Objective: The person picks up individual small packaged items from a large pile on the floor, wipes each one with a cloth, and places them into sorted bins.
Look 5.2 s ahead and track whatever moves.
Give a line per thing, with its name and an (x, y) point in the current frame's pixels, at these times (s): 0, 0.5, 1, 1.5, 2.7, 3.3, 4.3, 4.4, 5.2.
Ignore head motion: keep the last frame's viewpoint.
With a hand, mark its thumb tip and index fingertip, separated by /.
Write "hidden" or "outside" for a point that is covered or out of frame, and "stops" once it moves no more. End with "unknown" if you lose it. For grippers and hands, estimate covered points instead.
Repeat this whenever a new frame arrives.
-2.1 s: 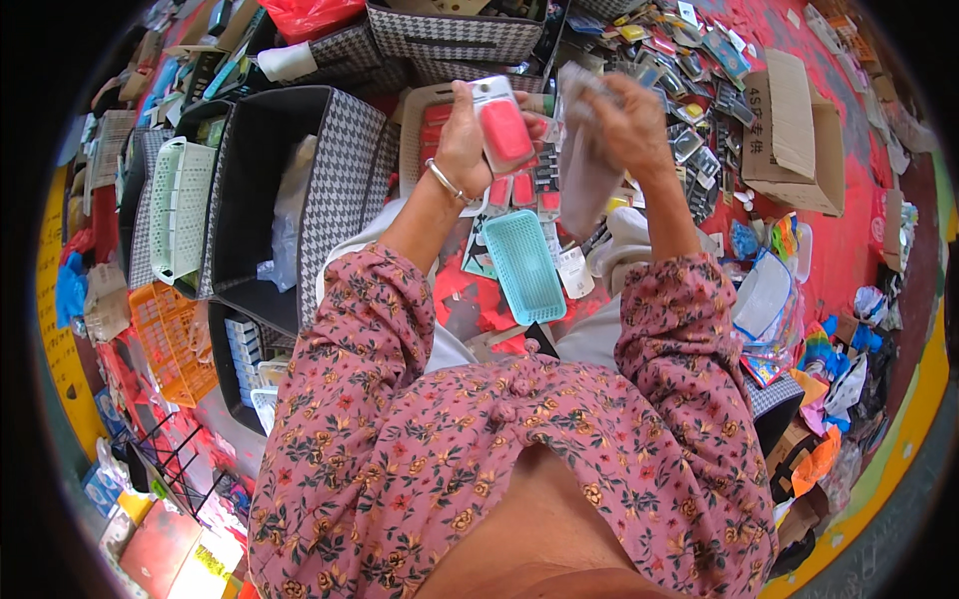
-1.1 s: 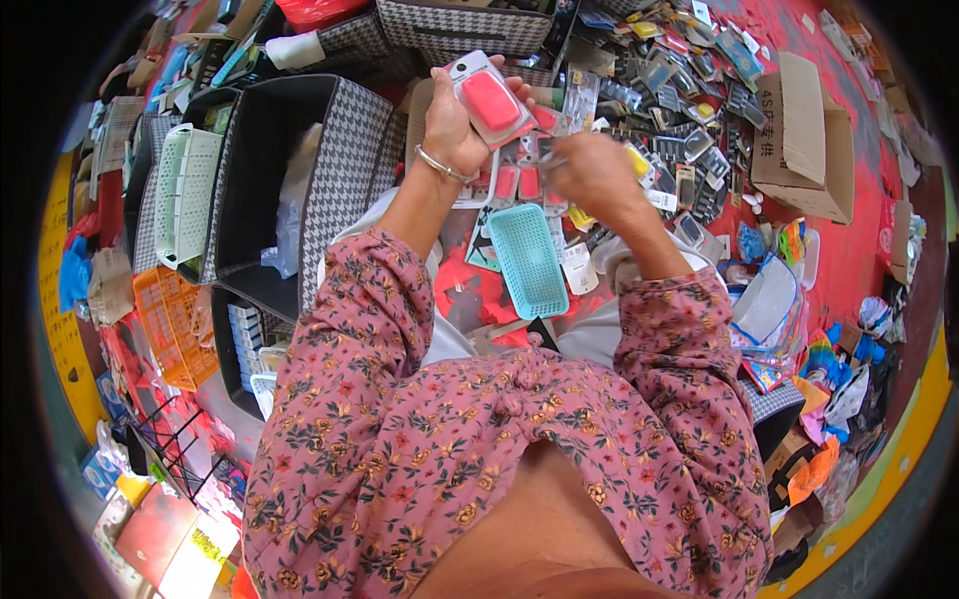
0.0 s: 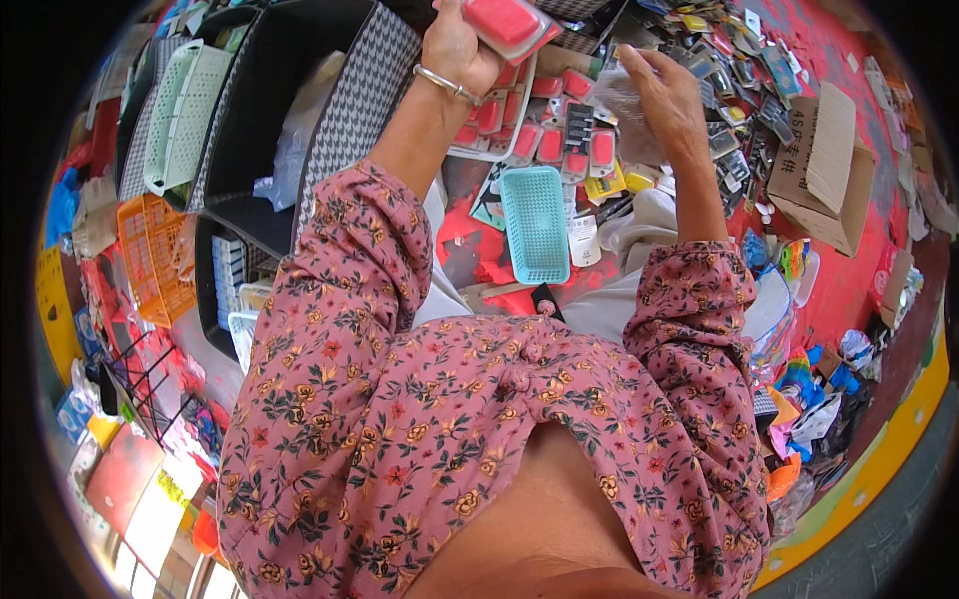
grey wiping cloth: (629, 112) (598, 120) (556, 177) (516, 174) (609, 204) (577, 118) (601, 71) (616, 68) (618, 188)
pink item in blister pack: (505, 21) (533, 40) (484, 127) (492, 115) (519, 108) hidden hidden hidden hidden
pink item in blister pack: (602, 150) (602, 150) (602, 150) (602, 150) (625, 148) (559, 38) (729, 140) (732, 135) (607, 62)
left hand: outside outside/(491, 3) (394, 5)/(405, 11) (417, 12)/(420, 18) (472, 27)/(476, 24) (561, 36)/(580, 44) (594, 62)/(616, 99) (590, 57)/(616, 101) (515, 18)/(556, 32)
right hand: (620, 59)/(626, 57) (611, 64)/(601, 63) (545, 135)/(539, 141) (502, 146)/(506, 146) (616, 163)/(630, 169) (575, 83)/(597, 76) (635, 50)/(643, 47) (628, 55)/(636, 51) (595, 112)/(597, 109)

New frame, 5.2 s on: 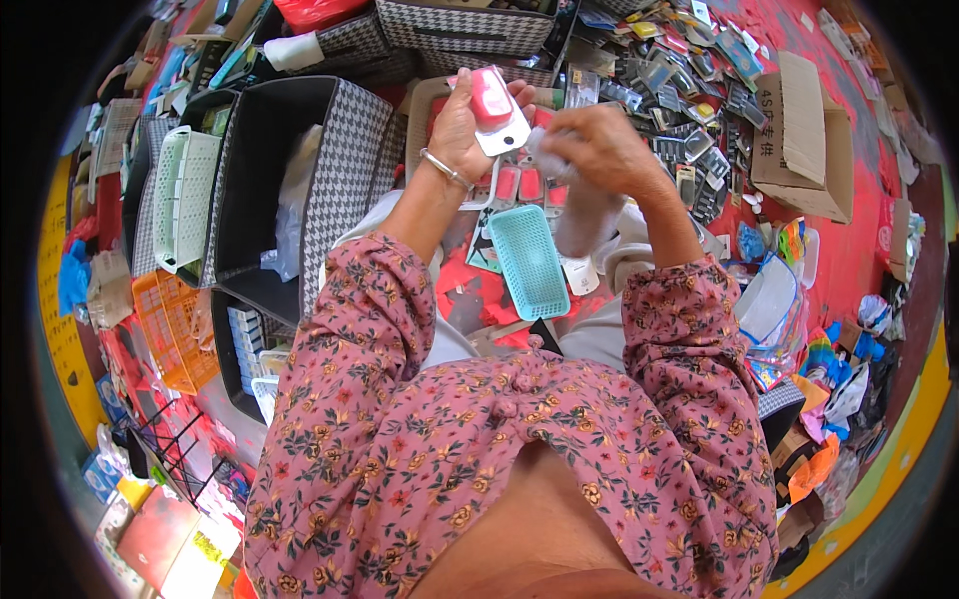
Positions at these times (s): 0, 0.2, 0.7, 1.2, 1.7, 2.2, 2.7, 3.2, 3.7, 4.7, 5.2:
grey wiping cloth: (581, 207) (502, 129) (524, 116) (575, 213) (577, 159) (498, 204) (489, 206) (492, 159) (526, 157) (596, 157) (570, 177)
pink item in blister pack: (494, 108) (498, 80) (457, 112) (433, 99) (454, 109) (415, 160) (417, 163) (423, 159) hidden hidden hidden
pink item in blister pack: (544, 120) (544, 120) (544, 120) (544, 120) (544, 120) (544, 120) (544, 120) (544, 120) (544, 120) (582, 110) (533, 87)
left hand: (462, 70)/(502, 75) (475, 84)/(524, 87) (469, 74)/(521, 77) (435, 75)/(496, 65) (375, 65)/(397, 59) (341, 101)/(354, 93) (345, 111)/(355, 100) (353, 122)/(362, 111) (393, 107)/(401, 96) (440, 105)/(446, 96) (483, 57)/(557, 61)
right hand: (545, 141)/(549, 138) (512, 115)/(519, 108) (527, 80)/(537, 78) (547, 125)/(562, 143) (569, 105)/(563, 115) (490, 171)/(485, 174) (478, 170)/(482, 170) (476, 104)/(484, 102) (447, 152)/(450, 152) (607, 117)/(611, 119) (575, 119)/(574, 125)

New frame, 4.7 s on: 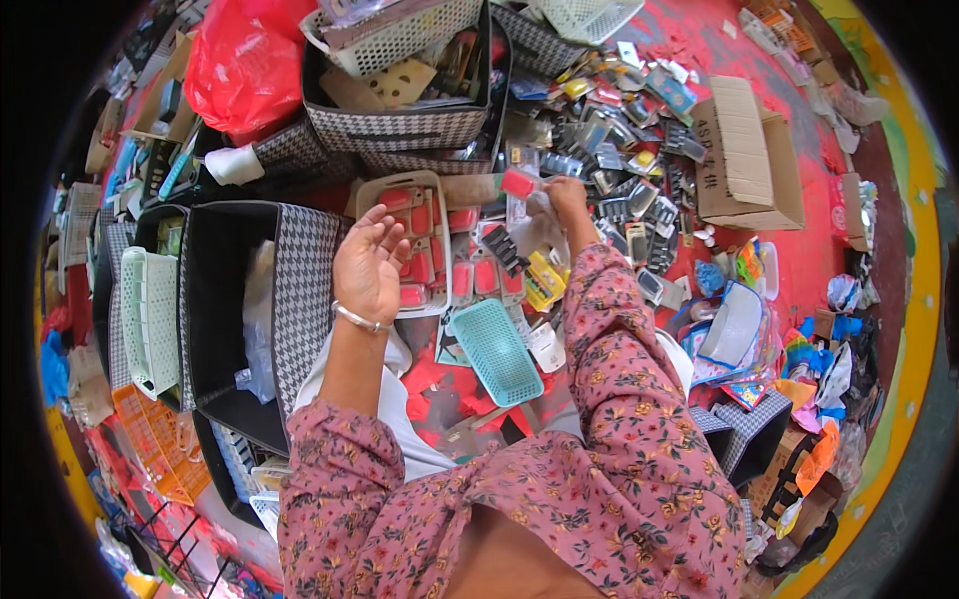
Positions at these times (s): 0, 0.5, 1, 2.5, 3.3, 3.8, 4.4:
grey wiping cloth: (539, 228) (513, 283) (447, 209) (434, 201) (480, 207) (453, 270) (528, 247)
pink item in blister pack: (518, 184) (463, 209) hidden hidden (454, 221) (444, 220) (398, 197)
left hand: (377, 223)/(382, 210) (409, 182)/(485, 165) (441, 197)/(488, 189) (416, 188)/(477, 189) (426, 183)/(474, 181) (422, 187)/(462, 176) (364, 171)/(404, 151)
right hand: (544, 185)/(548, 186) (511, 224)/(510, 230) (461, 222)/(465, 201) (452, 211)/(448, 198) (495, 207)/(492, 191) (479, 271)/(474, 262) (520, 209)/(533, 210)

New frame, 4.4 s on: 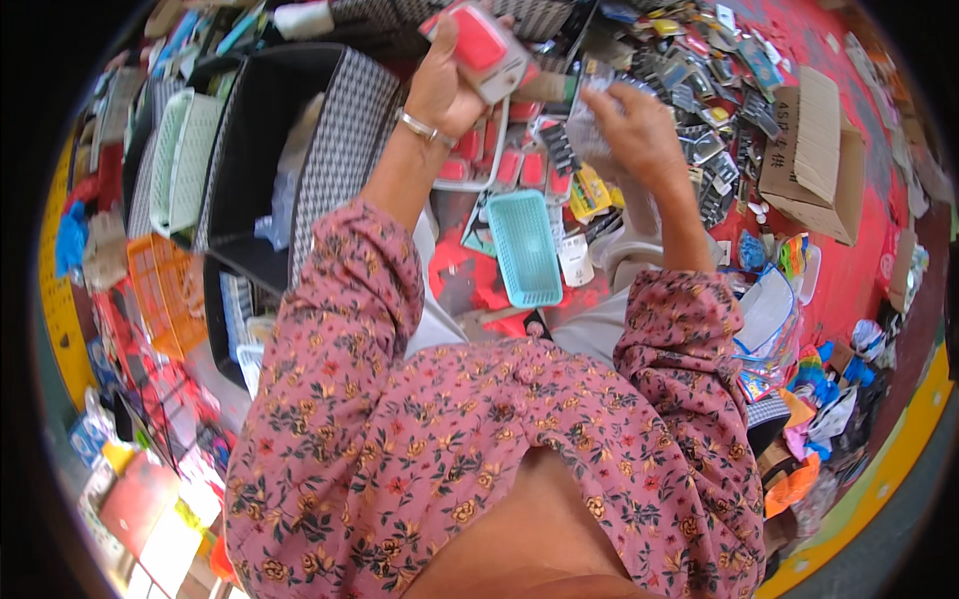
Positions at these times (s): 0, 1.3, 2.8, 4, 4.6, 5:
grey wiping cloth: (593, 132) (511, 140) (591, 160) hidden (559, 162) (600, 85)
pink item in blister pack: (479, 45) (502, 97) hidden hidden hidden hidden
pink item in blister pack: (559, 183) (559, 183) (559, 183) (568, 173) (567, 91) (566, 114)
card of small black items: (559, 147) hidden (574, 145) (627, 145) hidden hidden
left hand: (451, 19)/(493, 15) (370, 70)/(378, 63) (416, 68)/(426, 59) (453, 77)/(461, 70) (538, 72)/(561, 90) (532, 73)/(560, 97)
right hand: (594, 93)/(606, 102) (503, 120)/(507, 119) (600, 126)/(608, 129) (552, 189)/(569, 191) (540, 128)/(571, 124) (630, 55)/(631, 61)

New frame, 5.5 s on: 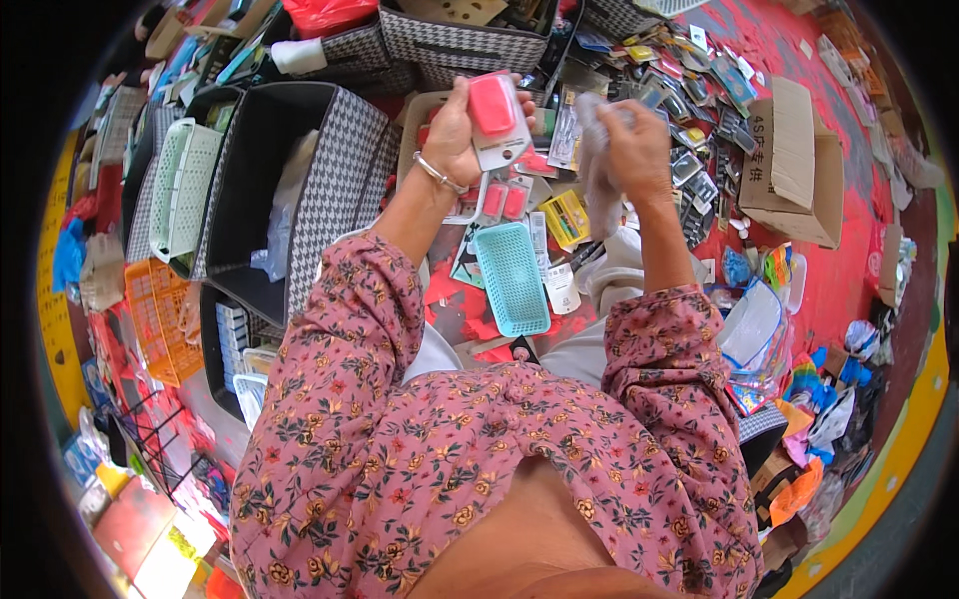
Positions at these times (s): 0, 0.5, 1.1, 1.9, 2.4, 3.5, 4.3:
grey wiping cloth: (598, 165) (543, 200) (541, 197) (551, 116) (554, 86) (513, 176) (499, 203)
pink item in blister pack: (496, 114) (479, 129) (480, 125) (478, 88) (527, 117) (457, 110) (450, 162)
left hand: (458, 75)/(519, 80) (439, 95)/(485, 92) (429, 90)/(484, 88) (484, 75)/(493, 65) (549, 143)/(550, 125) (453, 66)/(474, 56) (372, 93)/(377, 98)
right hand: (598, 107)/(602, 113) (533, 147)/(538, 151) (537, 167)/(541, 164) (510, 121)/(525, 119) (571, 76)/(579, 71) (504, 122)/(500, 129) (469, 172)/(473, 170)

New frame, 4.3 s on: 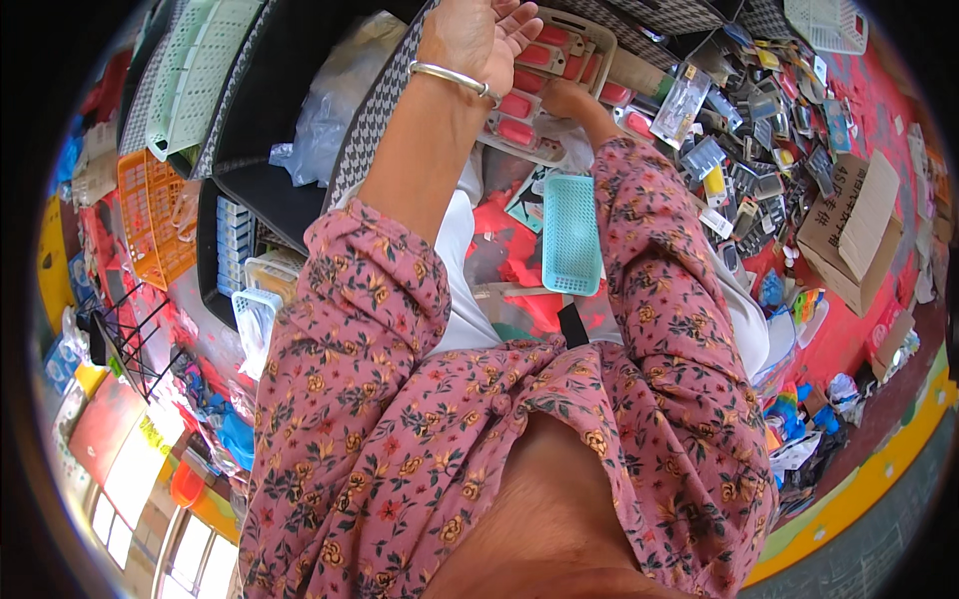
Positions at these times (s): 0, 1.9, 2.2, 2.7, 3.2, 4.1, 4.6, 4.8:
grey wiping cloth: (566, 142) (674, 143) (650, 195) (700, 60) (671, 93) (639, 71) (654, 130) (715, 156)
pink item in blister pack: hidden (695, 70) (664, 67) (675, 161) (645, 97) (614, 83) (596, 76) (631, 79)
left hand: outside (666, 30)/(665, 31) outside/(676, 31) (670, 59)/(704, 102) (605, 35)/(655, 66) (608, 34)/(663, 69) outside/(601, 34) outside/(633, 22)
right hand: (544, 99)/(548, 99) (721, 114)/(707, 109) (713, 129)/(695, 134) (707, 76)/(714, 72) (669, 102)/(675, 104) (634, 103)/(637, 98) (668, 165)/(669, 159) (740, 133)/(735, 131)

